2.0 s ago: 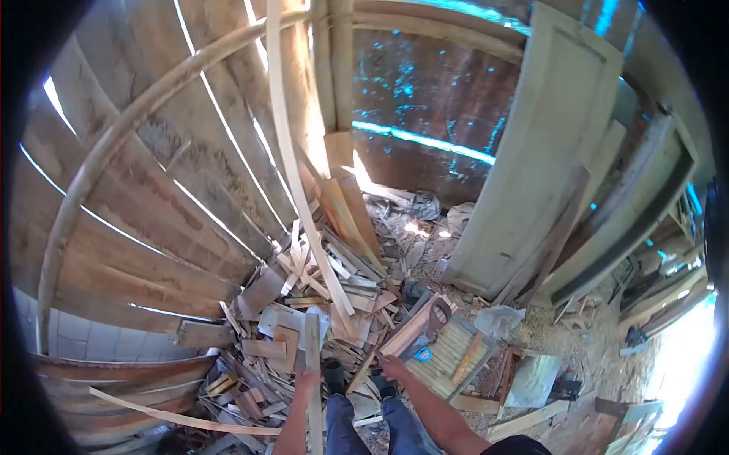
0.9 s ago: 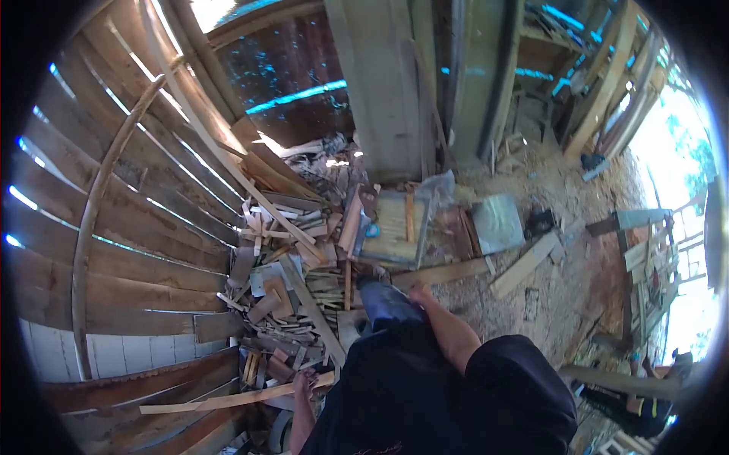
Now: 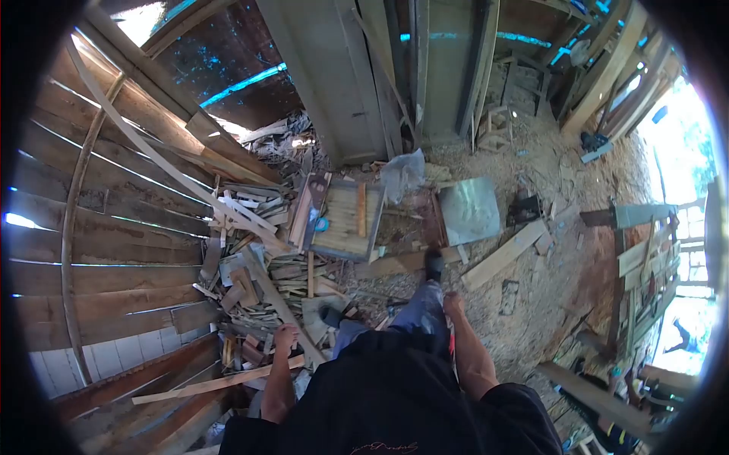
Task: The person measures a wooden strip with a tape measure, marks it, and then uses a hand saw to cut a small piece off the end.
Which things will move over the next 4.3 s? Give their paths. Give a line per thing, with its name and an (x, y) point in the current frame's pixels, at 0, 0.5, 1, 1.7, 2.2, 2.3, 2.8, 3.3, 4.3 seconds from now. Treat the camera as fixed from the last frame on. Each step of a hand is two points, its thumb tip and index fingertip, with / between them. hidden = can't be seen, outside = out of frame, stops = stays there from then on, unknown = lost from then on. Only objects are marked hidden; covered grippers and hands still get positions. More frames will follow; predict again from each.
long pale wooden strip: (485, 74) (485, 74) (485, 74) (485, 74) (485, 74) (497, 3) outside (396, 3) (193, 149)
left hand: (294, 326)/(294, 324) (393, 266)/(392, 265) (364, 255)/(367, 259) (374, 172)/(373, 176) (426, 85)/(426, 89) (433, 87)/(431, 91) (446, 62)/(445, 67) (438, 55)/(427, 54) (280, 146)/(287, 151)
right hand: (447, 296)/(447, 293) (488, 218)/(484, 219) (475, 218)/(474, 226) (490, 108)/(486, 111) (502, 35)/(503, 36) (498, 22)/(503, 23) (508, 25)/(509, 23) (421, 26)/(421, 27) (383, 175)/(359, 159)

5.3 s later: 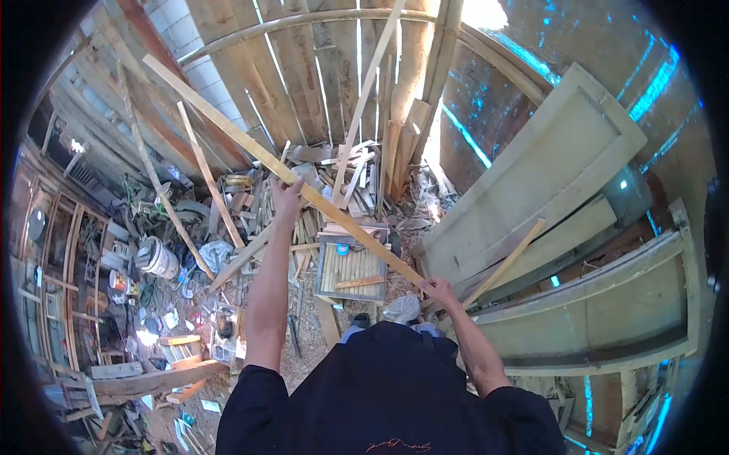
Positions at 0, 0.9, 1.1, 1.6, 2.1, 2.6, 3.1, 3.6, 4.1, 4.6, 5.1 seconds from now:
long pale wooden strip: (298, 185) (302, 264) (312, 282) (316, 282) (327, 297) (324, 300) (315, 296) (323, 294) (320, 296) stops
left hand: (300, 176)/(287, 173) (348, 282)/(350, 280) (339, 283)/(341, 281) (319, 275)/(323, 276) (329, 288)/(324, 278) (343, 286)/(347, 274) (335, 277)/(338, 270) (343, 271)/(347, 263) (351, 273)/(353, 272) stops
right hand: (420, 282)/(428, 285) (359, 292)/(370, 284) (357, 288)/(361, 278) (335, 276)/(340, 266) (351, 281)/(356, 271) (353, 279)/(359, 273) (347, 273)/(352, 268) (365, 262)/(363, 254) (382, 283)/(384, 274) stops

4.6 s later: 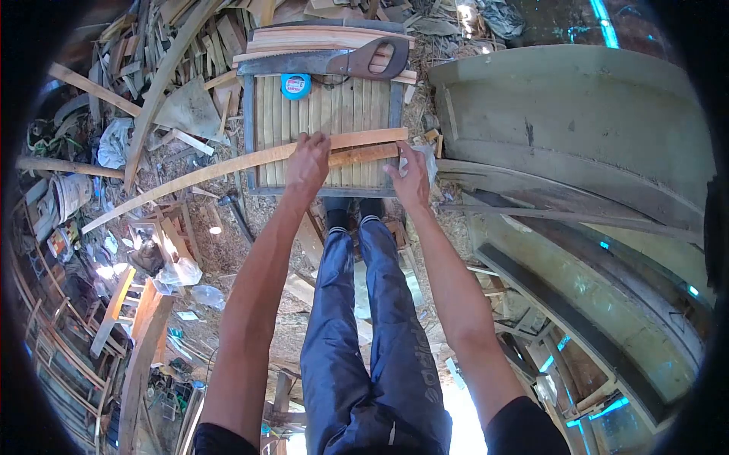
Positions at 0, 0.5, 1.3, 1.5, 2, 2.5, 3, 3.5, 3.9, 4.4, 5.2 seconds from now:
long pale wooden strip: (260, 158) (255, 159) (259, 159) (264, 157) (265, 157) (265, 158) (265, 157) (291, 145) (299, 143) stops
short orange-brown wood piece: (362, 155) (362, 157) (365, 145) (368, 144) (368, 145) (367, 149) (361, 147) (407, 136) (404, 138) (413, 139) (412, 138)
left hand: (326, 150)/(328, 145) (329, 160)/(326, 147) (322, 157)/(327, 139) (326, 155)/(329, 140) (324, 153)/(327, 141) (325, 156)/(330, 144) (327, 157)/(332, 142) (362, 147)/(366, 130) stops
right hand: (387, 168)/(399, 148) (394, 160)/(400, 148) (409, 147)/(409, 143) (409, 145)/(412, 138) (404, 153)/(411, 139) (413, 155)/(411, 145) (404, 151)/(399, 143) (459, 141)/(454, 131) (459, 142)/(453, 128) (466, 141)/(464, 139) (464, 140)/(464, 137)

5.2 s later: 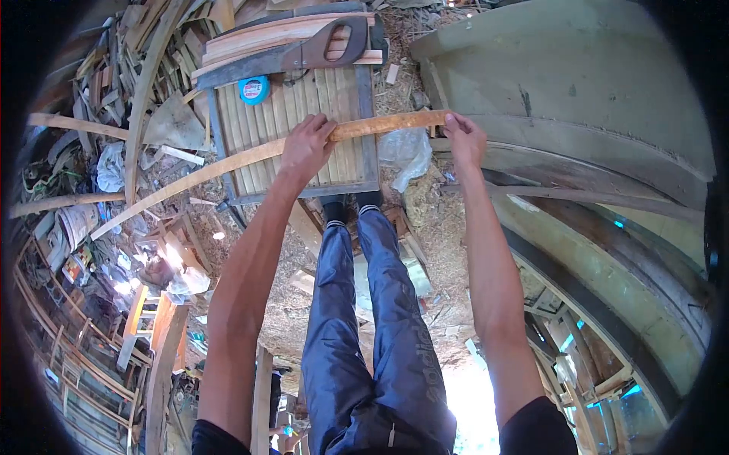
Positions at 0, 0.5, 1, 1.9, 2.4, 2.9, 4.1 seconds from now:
long pale wooden strip: (271, 149) (273, 147) (275, 145) (261, 153) (295, 138) (295, 139) (263, 129)
short orange-brown wood piece: (393, 122) (393, 116) (394, 115) (387, 134) (457, 140) (456, 142) (436, 116)
left hand: (333, 142)/(334, 124) (329, 141)/(330, 121) (324, 142)/(324, 120) (301, 157)/(303, 136) (364, 147)/(372, 131) (356, 145)/(369, 128) (303, 130)/(305, 126)
right hand: (449, 117)/(450, 115) (455, 107)/(455, 105) (462, 103)/(465, 98) (459, 126)/(467, 120) (504, 145)/(502, 143) (493, 141)/(501, 142) (348, 84)/(338, 68)

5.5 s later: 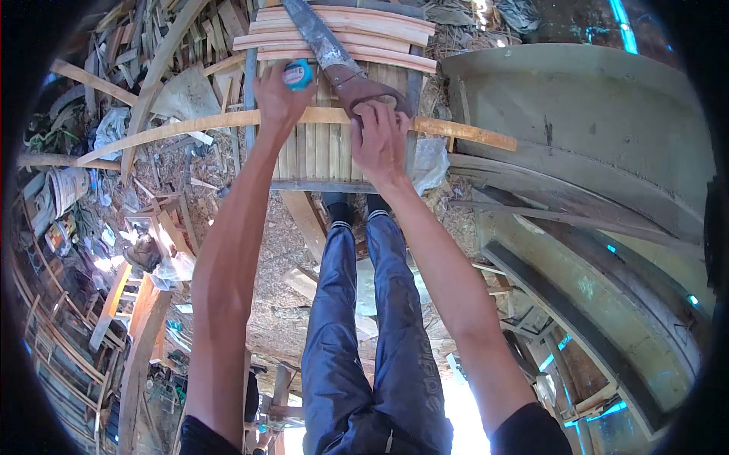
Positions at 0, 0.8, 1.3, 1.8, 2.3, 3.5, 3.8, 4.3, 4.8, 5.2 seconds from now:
long pale wooden strip: (298, 115) (298, 115) (298, 115) (298, 115) (298, 115) (298, 115) (298, 115) (298, 115) (298, 115) (326, 110)
blue and pink tape measure: (297, 75) (359, 116) (445, 193) (481, 190) (468, 157) (535, 209) (528, 205) (530, 170) (522, 162) (520, 160)
left hand: (311, 84)/(293, 62) (380, 122)/(364, 100) (432, 176)/(439, 158) (475, 173)/(476, 162) (448, 132)/(447, 126) (445, 163)/(434, 144) (432, 165)/(436, 158) (428, 132)/(432, 124) (423, 125)/(426, 117) (421, 137)/(433, 127)
right hand: (354, 125)/(360, 110) (396, 137)/(394, 116) (430, 200)/(447, 156) (462, 198)/(480, 171) (445, 157)/(470, 135) (525, 193)/(529, 191) (520, 183)/(526, 188) (520, 161)/(529, 156) (513, 157)/(523, 151) (510, 153)/(520, 143)

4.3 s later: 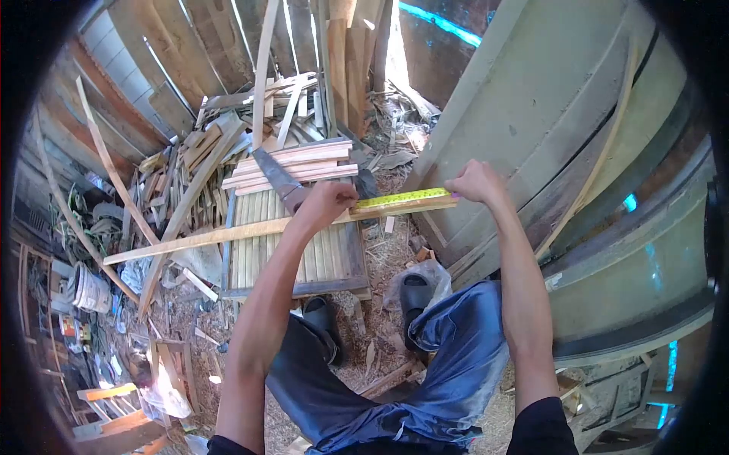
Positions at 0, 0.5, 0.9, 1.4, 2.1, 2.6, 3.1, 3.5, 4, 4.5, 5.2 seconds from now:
long pale wooden strip: (277, 225) (277, 225) (283, 224) (285, 226) (286, 227) (284, 224) (288, 224) stops
blue and pink tape measure: (465, 188) (459, 192) (458, 194) (470, 193) (478, 196) (481, 192) (488, 190) (479, 207) stops
left hand: (354, 204)/(356, 197) (353, 206)/(354, 199) (355, 216)/(360, 201) (354, 217)/(354, 208) (357, 219)/(358, 205) (344, 222)/(346, 195) (356, 221)/(356, 188) stops
right hand: (452, 188)/(466, 187) (446, 192)/(460, 189) (446, 194)/(458, 188) (455, 192)/(467, 196) (467, 196)/(475, 197) (471, 190)/(480, 196) (478, 188)/(486, 193) (464, 196)/(468, 205) stops

